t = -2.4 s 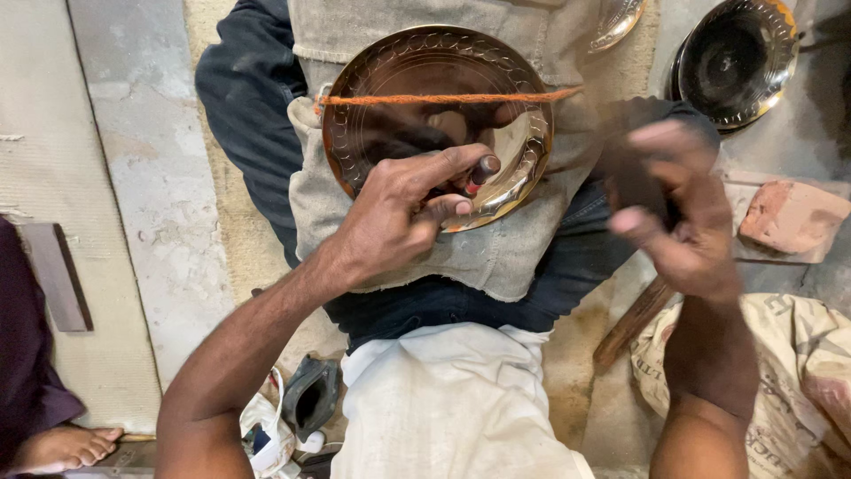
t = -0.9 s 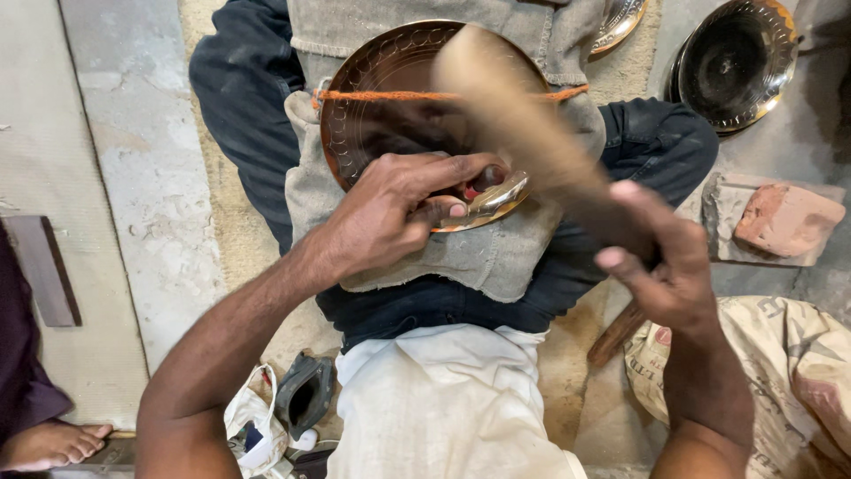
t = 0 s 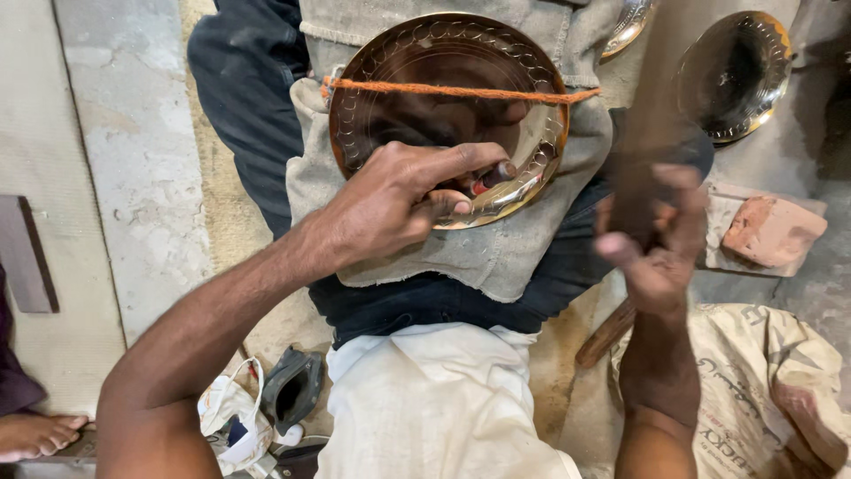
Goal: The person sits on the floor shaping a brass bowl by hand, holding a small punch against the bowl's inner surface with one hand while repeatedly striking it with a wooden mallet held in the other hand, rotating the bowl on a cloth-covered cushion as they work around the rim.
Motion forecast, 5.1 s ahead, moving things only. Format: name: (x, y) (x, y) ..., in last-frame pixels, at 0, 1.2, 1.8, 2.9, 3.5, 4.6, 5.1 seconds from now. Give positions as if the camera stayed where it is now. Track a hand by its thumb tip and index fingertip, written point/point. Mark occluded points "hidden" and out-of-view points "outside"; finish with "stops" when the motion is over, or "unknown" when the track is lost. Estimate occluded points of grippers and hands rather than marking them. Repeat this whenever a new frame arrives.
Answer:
wooden mallet stick: (652, 120) (570, 145) (616, 132) (653, 142) (651, 101) (563, 136) (655, 131)
small punch with red band: (489, 180) (500, 181) (506, 183) (503, 165) (505, 166) (508, 171) (516, 168)
left hand: (437, 197)/(507, 154) (467, 199)/(517, 146) (481, 204)/(531, 154) (475, 187)/(512, 129) (474, 182)/(519, 131) (487, 190)/(533, 138) (486, 189)/(537, 142)
right hand: (616, 238)/(670, 171) (602, 262)/(642, 205) (609, 263)/(661, 207) (616, 241)/(663, 173) (621, 247)/(680, 181) (573, 248)/(612, 199) (622, 254)/(676, 193)

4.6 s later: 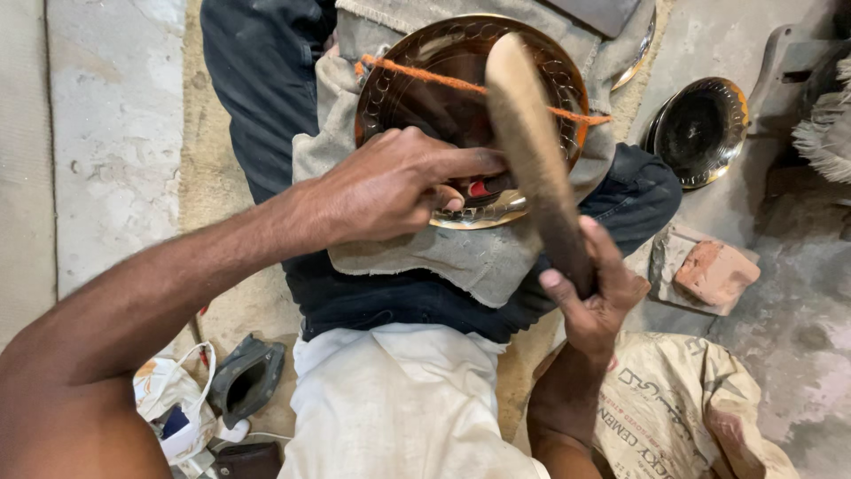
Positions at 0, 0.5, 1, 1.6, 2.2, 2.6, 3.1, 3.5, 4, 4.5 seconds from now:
wooden mallet stick: (539, 162) (619, 171) (661, 173) (582, 196) (566, 214) (560, 230) (556, 267) (524, 240) (541, 272) (542, 247)
left hand: (463, 202)/(513, 158) (462, 201)/(516, 164) (457, 196)/(512, 162) (453, 197)/(515, 163) (439, 192)/(510, 168) (446, 200)/(508, 168) (446, 206)/(503, 175) (437, 198)/(498, 174) (441, 194)/(505, 177) (436, 194)/(504, 181)
right hand: (534, 269)/(576, 227) (578, 280)/(631, 230) (583, 290)/(645, 241) (550, 296)/(600, 251) (524, 310)/(544, 275) (512, 321)/(533, 299) (489, 326)/(498, 316) (488, 327)/(500, 312) (481, 332)/(484, 321) (490, 336)/(500, 313)

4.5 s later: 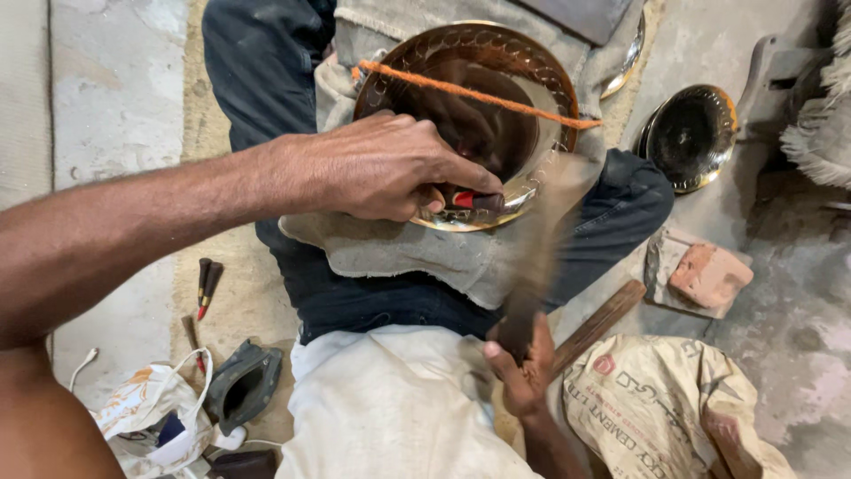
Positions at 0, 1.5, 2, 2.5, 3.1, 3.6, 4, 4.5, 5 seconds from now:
wooden mallet stick: (539, 253) (528, 268) (563, 308) (536, 274) (599, 107) (680, 114) (557, 126) (507, 144) (507, 147)
small punch with red band: (473, 201) (471, 203) (469, 202) (467, 202) (435, 104) (461, 172) (472, 178) (466, 180) (465, 180)
left hand: (432, 201)/(499, 188) (422, 200)/(494, 192) (419, 199)/(491, 199) (423, 195)/(489, 194) (419, 155)/(453, 81) (448, 204)/(483, 157) (459, 207)/(485, 155) (456, 208)/(477, 163) (458, 200)/(487, 157)
right hand: (488, 343)/(498, 320) (481, 345)/(488, 330) (479, 343)/(494, 327) (481, 345)/(492, 325) (515, 204)/(556, 197) (585, 187)/(635, 167) (580, 244)/(627, 180) (587, 233)/(618, 175) (596, 233)/(619, 179)

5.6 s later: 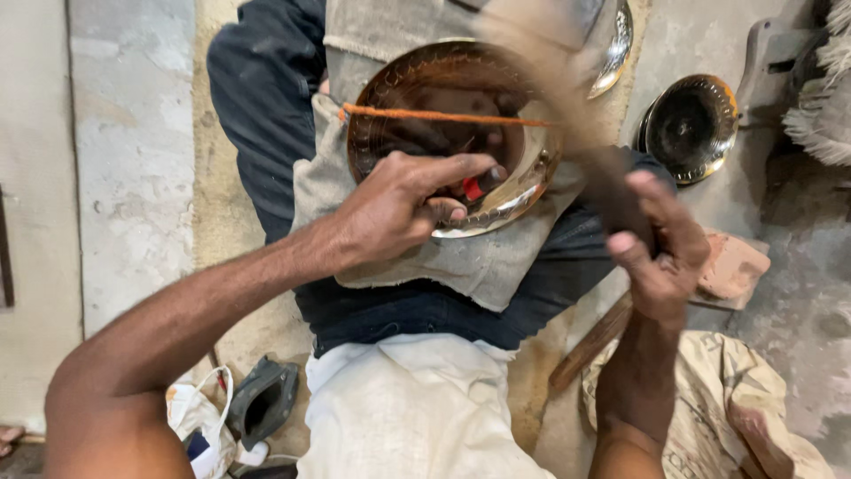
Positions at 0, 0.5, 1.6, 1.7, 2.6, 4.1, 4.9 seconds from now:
wooden mallet stick: (574, 120) (571, 128) (536, 164) (632, 155) (564, 151) (579, 166) (615, 149)
small punch with red band: (480, 182) (481, 184) (487, 189) (490, 187) (492, 185) (496, 192) (494, 179)
left hand: (459, 207)/(496, 159) (465, 208)/(501, 159) (451, 200)/(501, 166) (437, 201)/(502, 163) (470, 209)/(508, 162) (473, 214)/(523, 167) (469, 201)/(511, 152)
right hand: (602, 245)/(628, 196) (597, 256)/(625, 196) (579, 263)/(608, 208) (598, 258)/(627, 207) (577, 262)/(616, 206) (570, 277)/(603, 230) (582, 250)/(624, 206)

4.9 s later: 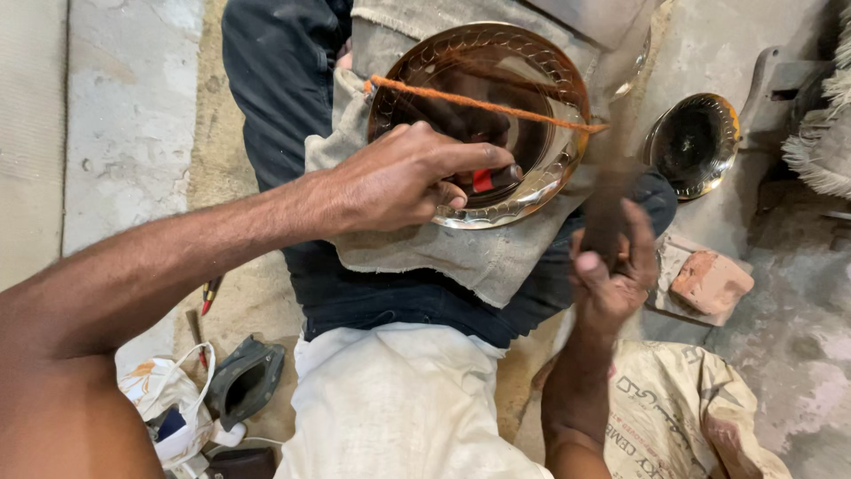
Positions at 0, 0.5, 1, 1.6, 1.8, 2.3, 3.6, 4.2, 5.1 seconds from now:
wooden mallet stick: (612, 160) (699, 161) (647, 192) (635, 204) (618, 196) (548, 197) (606, 243) (590, 259) (584, 285)
small punch with red band: (492, 178) (491, 181) (492, 181) (491, 182) (491, 183) (491, 185) (486, 190) (485, 193) (479, 196)
left hand: (465, 198)/(512, 153) (455, 195)/(508, 158) (454, 190)/(516, 159) (459, 195)/(517, 160) (458, 196)/(518, 160) (461, 207)/(515, 167) (444, 196)/(503, 174) (449, 204)/(511, 180) (432, 200)/(503, 187)
right hand: (571, 256)/(615, 216) (588, 267)/(623, 224) (577, 277)/(628, 226) (556, 288)/(590, 239) (546, 291)/(576, 246) (529, 301)/(553, 260) (509, 325)/(520, 307) (504, 330)/(513, 311) (481, 339)/(492, 318)

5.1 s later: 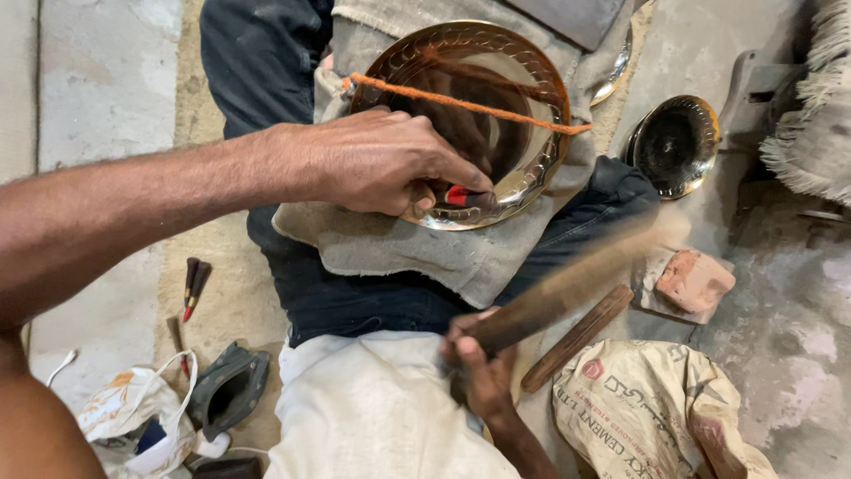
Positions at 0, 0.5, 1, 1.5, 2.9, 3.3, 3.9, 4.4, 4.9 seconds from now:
wooden mallet stick: (572, 286) (532, 259) (557, 246) (722, 99) (525, 147) (548, 159) (578, 143) (526, 172) (580, 150)
small punch with red band: (467, 198) (460, 199) (454, 208) (399, 113) (469, 184) (475, 184) (473, 185) (474, 189) (483, 188)
left hand: (420, 203)/(490, 190) (415, 205)/(489, 192) (415, 208)/(486, 202) (398, 158)/(418, 87) (453, 206)/(483, 157) (456, 206)/(492, 167) (445, 205)/(494, 165) (447, 199)/(496, 164) (458, 211)/(502, 162)
right hand: (471, 342)/(482, 320) (466, 346)/(472, 333) (493, 321)/(514, 307) (575, 174)/(637, 151) (566, 248)/(592, 188) (579, 255)/(610, 210) (590, 256)/(624, 196) (558, 269)/(587, 217) (587, 266)/(623, 212)

